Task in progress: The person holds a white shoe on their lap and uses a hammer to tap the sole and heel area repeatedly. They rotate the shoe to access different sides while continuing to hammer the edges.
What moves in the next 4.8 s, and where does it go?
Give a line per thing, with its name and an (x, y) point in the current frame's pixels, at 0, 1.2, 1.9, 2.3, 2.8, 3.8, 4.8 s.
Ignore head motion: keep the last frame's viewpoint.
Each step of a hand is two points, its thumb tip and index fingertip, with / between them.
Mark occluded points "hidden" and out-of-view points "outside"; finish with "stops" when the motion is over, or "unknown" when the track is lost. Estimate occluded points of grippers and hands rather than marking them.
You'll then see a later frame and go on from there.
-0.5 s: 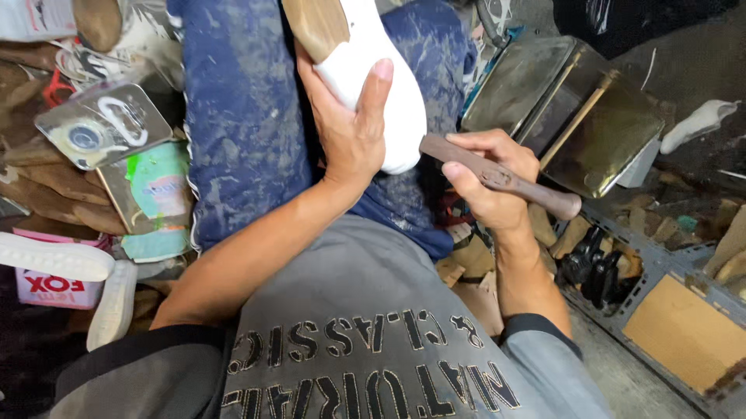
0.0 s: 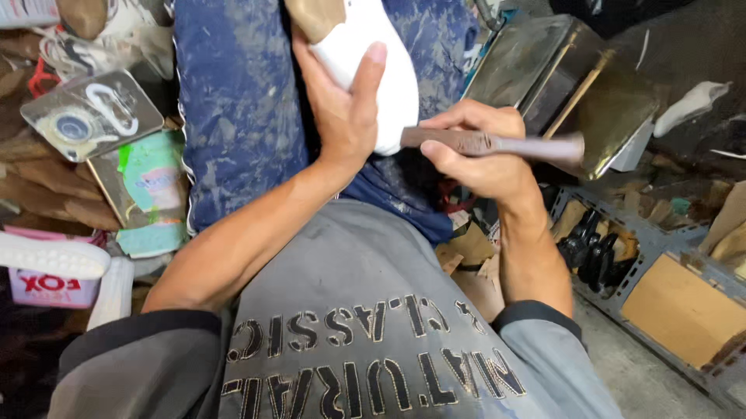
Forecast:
white shoe on wooden last: (365, 49) (360, 50) (365, 55) (359, 91) (360, 91) (369, 98) (361, 98)
rusty brown metal hammer: (492, 143) (480, 128) (478, 138) (477, 161) (461, 127) (499, 112) (460, 119)
left hand: (379, 66)/(304, 25) (366, 85)/(321, 39) (373, 95)/(330, 48) (359, 125)/(328, 85) (359, 122)/(336, 80) (340, 58)/(320, 11) (349, 41)/(333, 3)
right hand: (426, 154)/(425, 141) (411, 138)/(410, 126) (408, 139)/(409, 118) (419, 160)/(421, 132) (395, 149)/(395, 132) (438, 117)/(435, 94) (404, 105)/(409, 79)

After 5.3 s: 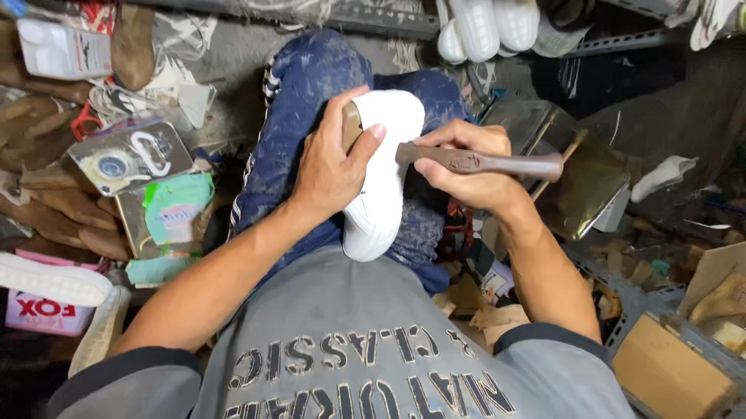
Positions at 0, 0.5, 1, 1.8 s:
white shoe on wooden last: (380, 169) (385, 172) (390, 168) (444, 131)
rusty brown metal hammer: (479, 162) (494, 159) (517, 122) (509, 208)
left hand: (379, 135)/(365, 93) (384, 144)/(370, 100) (391, 148)/(378, 103) (430, 98)/(420, 110)
right hand: (416, 166)/(418, 148) (421, 157)/(424, 139) (434, 138)/(436, 124) (465, 179)/(484, 156)

